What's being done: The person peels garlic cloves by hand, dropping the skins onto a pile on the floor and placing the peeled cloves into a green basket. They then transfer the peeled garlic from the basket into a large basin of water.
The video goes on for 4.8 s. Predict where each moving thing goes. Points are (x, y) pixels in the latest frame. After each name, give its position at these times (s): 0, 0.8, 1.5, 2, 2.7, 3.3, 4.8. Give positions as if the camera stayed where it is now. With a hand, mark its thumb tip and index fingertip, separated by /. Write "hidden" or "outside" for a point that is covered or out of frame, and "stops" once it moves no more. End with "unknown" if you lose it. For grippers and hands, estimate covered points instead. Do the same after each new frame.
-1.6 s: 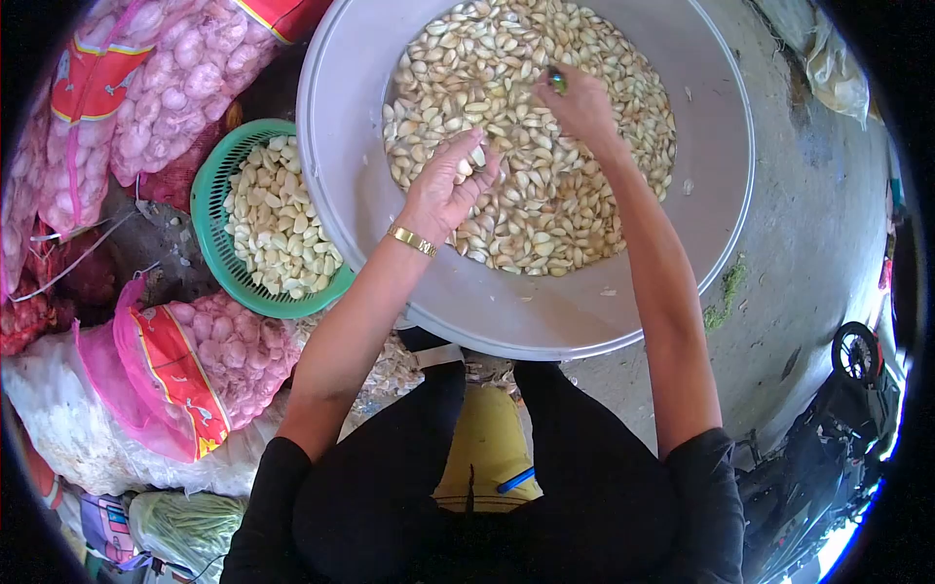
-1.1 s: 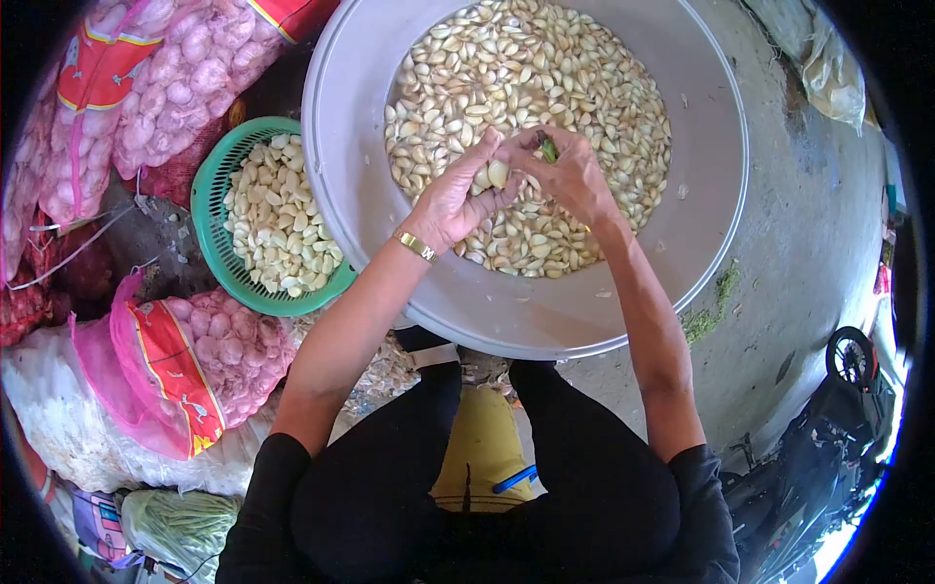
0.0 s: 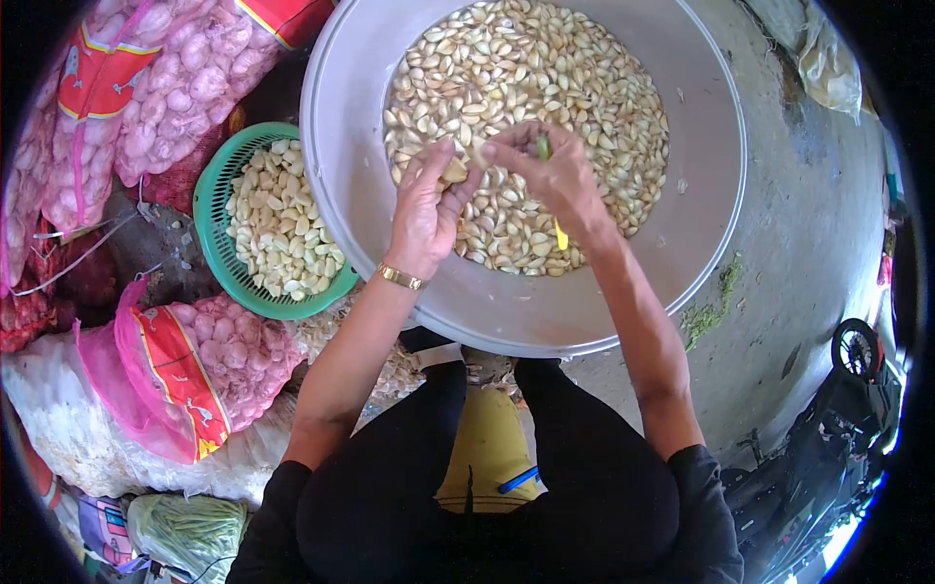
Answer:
small knife with yellow-green handle: (545, 152) (548, 178) (608, 119) (621, 184) (625, 448) hidden outside
handful of garlic cloves: (451, 172) (497, 180) (502, 181) (496, 197) (354, 408) hidden outside
left hand: (443, 146)/(444, 147) (498, 166)/(499, 160) (509, 176)/(505, 161) (529, 199)/(523, 187) (379, 429)/(419, 335) unknown
right hand: (487, 155)/(498, 150) (532, 181)/(540, 171) (602, 125)/(614, 110) (599, 176)/(603, 168) (476, 437)/(474, 415) unknown

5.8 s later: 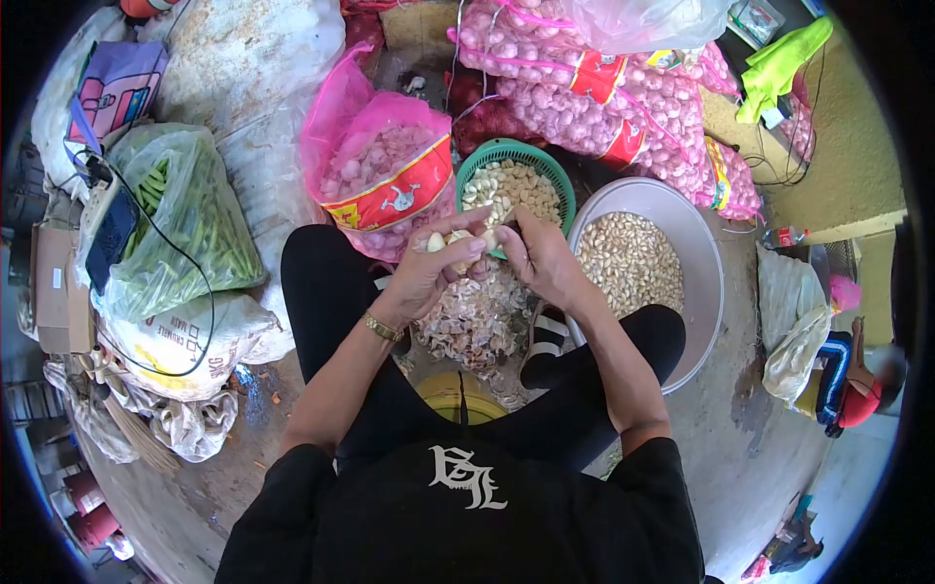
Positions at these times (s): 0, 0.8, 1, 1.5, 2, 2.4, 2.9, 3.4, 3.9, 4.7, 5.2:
small knife with yellow-green handle: (517, 237) (511, 245) (512, 252) (513, 250) (511, 262) (511, 284) (514, 293) (535, 269) (509, 295) (503, 291) (503, 278)
handful of garlic cloves: (454, 242) (464, 253) (467, 256) (462, 249) (461, 249) (458, 244) (463, 255) (475, 263) (445, 228) (436, 225) (433, 222)
left hand: (476, 234)/(481, 215) (484, 251)/(484, 228) (479, 252)/(483, 234) (478, 264)/(486, 232) (484, 259)/(485, 232) (469, 256)/(477, 230) (466, 254)/(482, 234) (490, 269)/(500, 253) (450, 221)/(455, 210) (440, 214)/(446, 207) (437, 213)/(444, 203)
right hand: (499, 233)/(511, 233) (489, 246)/(505, 240) (491, 259)/(501, 248) (492, 253)/(499, 245) (489, 266)/(500, 254) (493, 286)/(504, 277) (492, 299)/(497, 281) (512, 270)/(521, 259) (494, 301)/(500, 288) (494, 302)/(490, 282) (491, 295)/(491, 260)

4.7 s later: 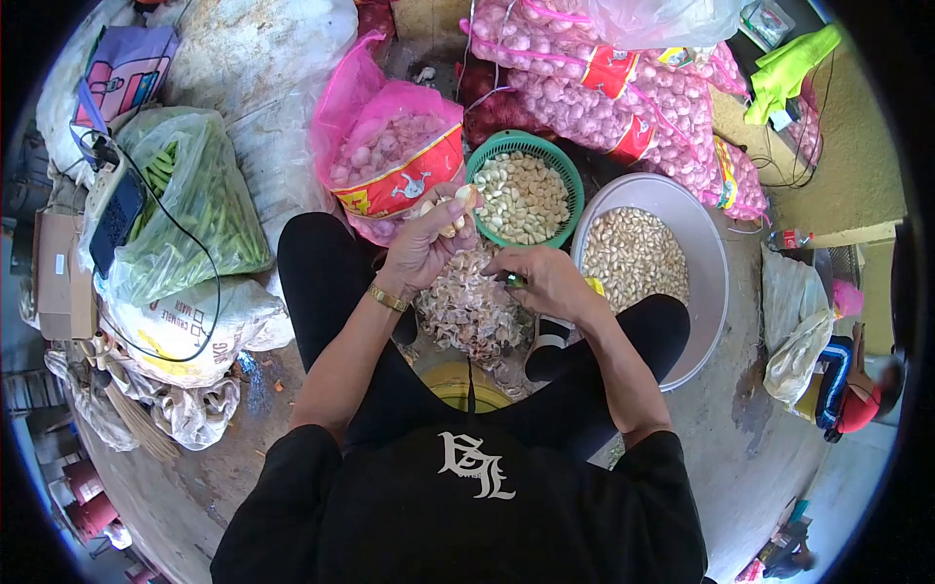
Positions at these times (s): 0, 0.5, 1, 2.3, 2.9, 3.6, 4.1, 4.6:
small knife with yellow-green handle: (514, 279) (516, 265) (518, 265) (520, 254) (520, 246) (536, 236) (533, 221) (533, 216)
left hand: (454, 200)/(460, 193) (452, 199)/(458, 189) (452, 197)/(454, 189) (448, 194)/(454, 188) (450, 198)/(457, 189) (464, 205)/(467, 198) (478, 212)/(471, 199) (480, 215)/(474, 203)
right hand: (505, 289)/(502, 269) (503, 282)/(503, 248) (500, 275)/(513, 260) (510, 261)/(503, 247) (511, 253)/(504, 241) (496, 232)/(497, 215) (496, 205)/(489, 202) (498, 204)/(491, 204)

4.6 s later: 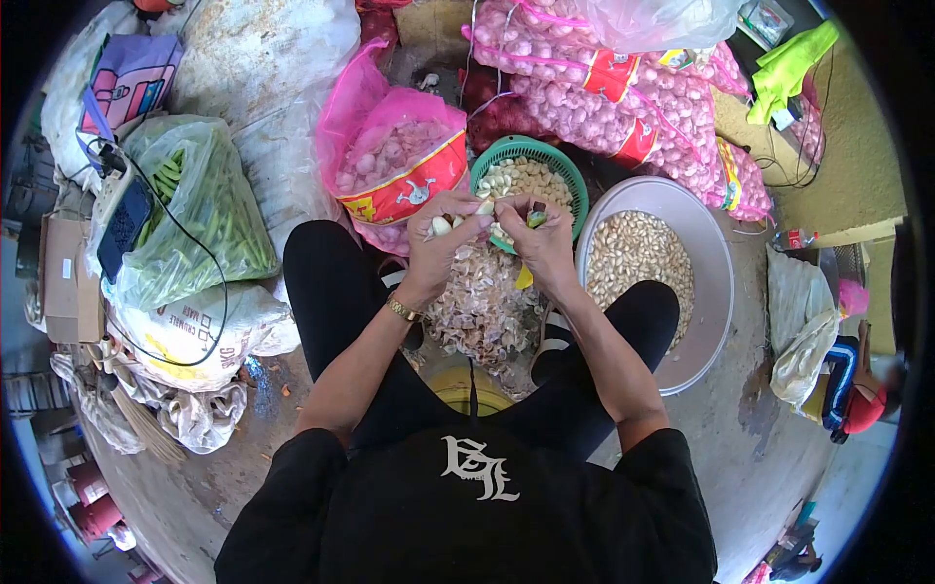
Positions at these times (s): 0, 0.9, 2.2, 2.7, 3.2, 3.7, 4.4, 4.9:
small knife with yellow-green handle: (535, 222) (545, 220) (532, 230) (517, 268) (535, 241) (584, 207) (524, 241) (519, 243)
handful of garlic cloves: (456, 220) (454, 217) (466, 230) (450, 217) (465, 242) (474, 221) (476, 224) (472, 231)
left hand: (483, 221)/(477, 209) (451, 204)/(467, 202) (482, 220)/(485, 210) (453, 202)/(465, 199) (494, 243)/(499, 232) (476, 201)/(491, 199) (480, 204)/(487, 200) (473, 203)/(478, 200)
right hand: (500, 210)/(494, 210) (513, 207)/(506, 215) (505, 214)/(504, 217) (497, 273)/(501, 262) (497, 239)/(496, 223) (562, 188)/(573, 175) (500, 236)/(501, 211) (498, 244)/(500, 224)

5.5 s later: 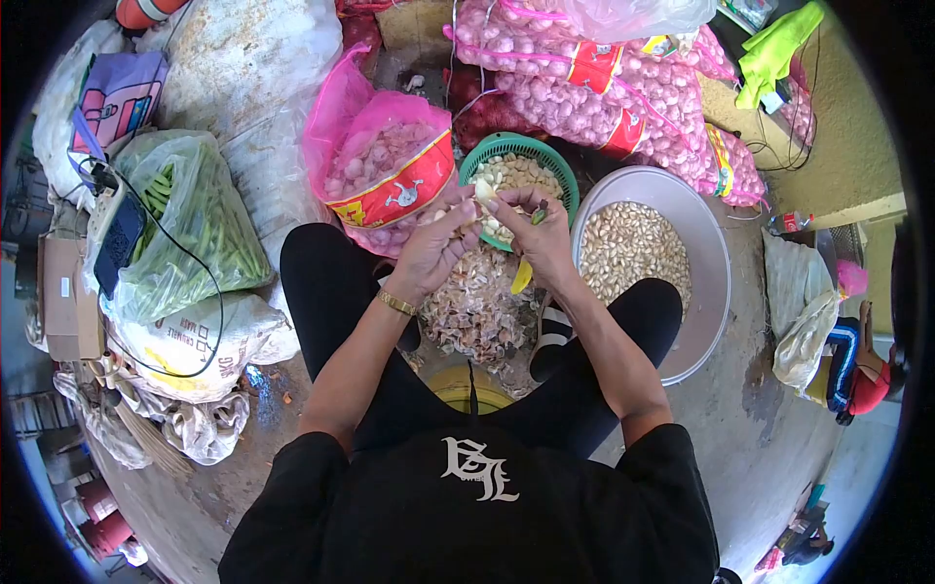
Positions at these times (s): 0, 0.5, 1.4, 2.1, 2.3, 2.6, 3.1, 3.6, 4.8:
small knife with yellow-green handle: (536, 219) (516, 222) (506, 207) (491, 230) (495, 222) (507, 205) (503, 214) (505, 225) (504, 266)
handful of garlic cloves: (459, 210) (450, 215) (464, 229) (459, 237) (461, 235) (471, 234) (469, 239) (468, 246) (441, 214)
left hand: (466, 204)/(470, 198) (455, 204)/(460, 199) (467, 217)/(477, 212) (464, 226)/(474, 222) (468, 221)/(478, 217) (478, 223)/(493, 199) (481, 231)/(486, 211) (475, 220)/(485, 217) (439, 191)/(450, 187)
right hand: (492, 209)/(496, 204) (485, 209)/(486, 212) (489, 213)/(499, 208) (486, 227)/(482, 226) (485, 222)/(488, 222) (494, 208)/(503, 212) (494, 219)/(503, 220) (493, 229)/(499, 230) (497, 282)/(503, 261)

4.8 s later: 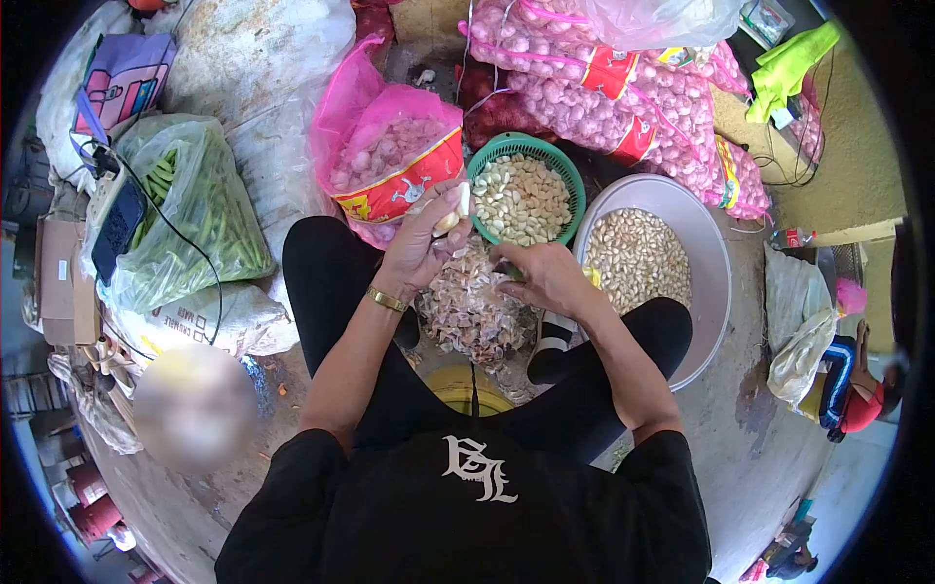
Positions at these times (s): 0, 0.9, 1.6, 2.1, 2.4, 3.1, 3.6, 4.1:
small knife with yellow-green handle: (511, 270) (545, 211) (539, 204) (539, 201) (539, 199) (539, 197) (533, 199) (542, 200)
handful of garlic cloves: (451, 215) (468, 227) (469, 215) (472, 213) stops
left hand: (451, 191)/(462, 187) (490, 207)/(496, 208) (487, 197)/(490, 193) (476, 190)/(485, 191) (475, 188)/(486, 191) (483, 194)/(488, 189) (487, 197)/(492, 193) (473, 183)/(485, 194)
right hand: (504, 286)/(510, 264) (506, 204)/(507, 200) (509, 193)/(504, 189) (505, 191)/(501, 188) (505, 189)/(501, 188) (509, 189)/(505, 192) (511, 196)/(514, 193) (513, 188)/(507, 195)

